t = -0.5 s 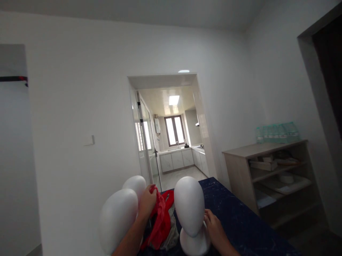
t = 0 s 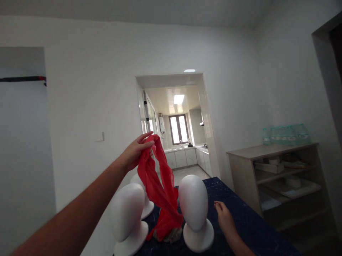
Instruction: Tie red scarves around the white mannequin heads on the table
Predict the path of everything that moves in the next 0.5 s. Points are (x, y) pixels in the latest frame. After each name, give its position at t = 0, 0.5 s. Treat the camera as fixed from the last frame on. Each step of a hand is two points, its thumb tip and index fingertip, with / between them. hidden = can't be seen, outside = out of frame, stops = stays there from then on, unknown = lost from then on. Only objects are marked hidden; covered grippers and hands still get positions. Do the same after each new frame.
thin red scarf: (160, 188) (164, 173)
left hand: (156, 143)/(154, 133) (160, 127)/(164, 116)
right hand: (217, 203)/(214, 203) (182, 192)/(181, 176)

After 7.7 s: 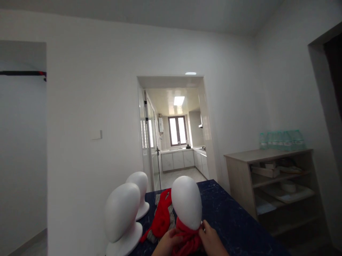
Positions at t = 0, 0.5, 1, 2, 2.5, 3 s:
white mannequin head: (187, 210) (187, 210) (187, 210) (187, 210) (186, 208) (202, 198)
thin red scarf: (187, 238) (187, 237) (188, 234) (201, 229) (226, 234) (194, 217)

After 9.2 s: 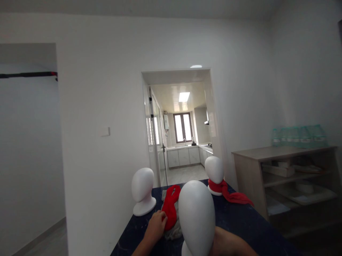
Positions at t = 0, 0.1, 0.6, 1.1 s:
red knitted scarf: (170, 206) (170, 206) (170, 202) (163, 198)
left hand: (165, 218)/(167, 222) (168, 223)/(168, 221) (165, 217)/(167, 218) (154, 182)/(153, 188)
right hand: outside/(195, 241) outside/(195, 242) (218, 254)/(200, 224) (219, 230)/(210, 208)

